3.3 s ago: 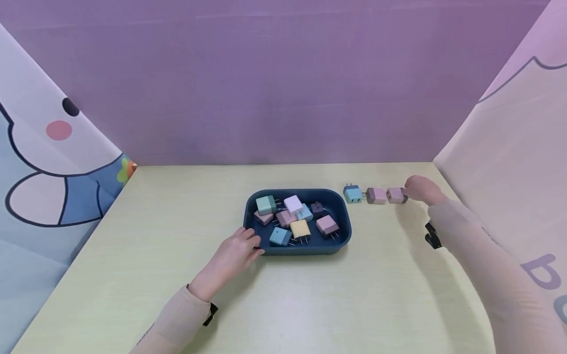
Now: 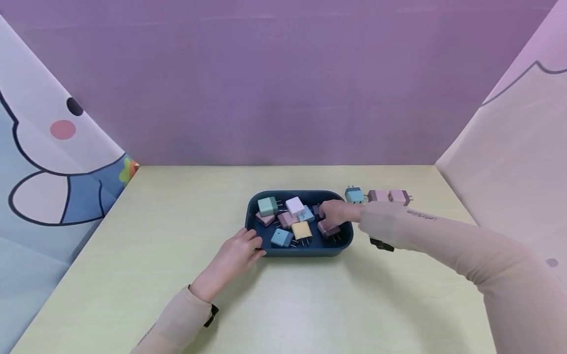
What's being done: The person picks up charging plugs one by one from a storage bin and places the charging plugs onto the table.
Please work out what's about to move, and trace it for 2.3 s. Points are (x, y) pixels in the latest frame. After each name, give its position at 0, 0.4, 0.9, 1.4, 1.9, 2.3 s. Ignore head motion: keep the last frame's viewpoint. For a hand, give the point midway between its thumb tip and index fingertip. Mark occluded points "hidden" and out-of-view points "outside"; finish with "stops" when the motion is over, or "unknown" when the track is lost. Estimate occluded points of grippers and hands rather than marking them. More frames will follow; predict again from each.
pink charging plug: (329, 228) (330, 230) (330, 231) (331, 223) (334, 216) hidden

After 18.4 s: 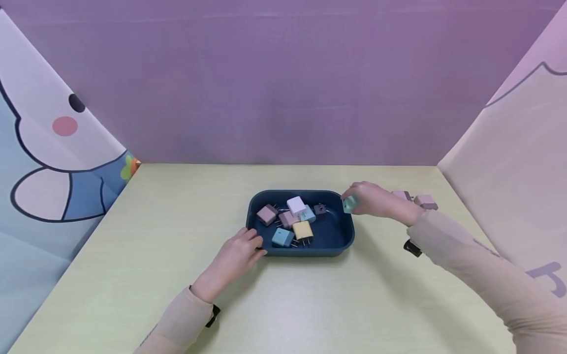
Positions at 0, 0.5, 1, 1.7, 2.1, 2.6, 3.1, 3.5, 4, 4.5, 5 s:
mint green charging plug: (349, 204) (358, 204) (359, 211) (358, 217) (358, 219) (358, 220) (357, 220) (357, 220) (356, 221) (361, 220) (361, 220)
right hand: (347, 205) (355, 207) (356, 213) (355, 220) (355, 220) (356, 221) (355, 221) (353, 222) (354, 222) (360, 218) unknown

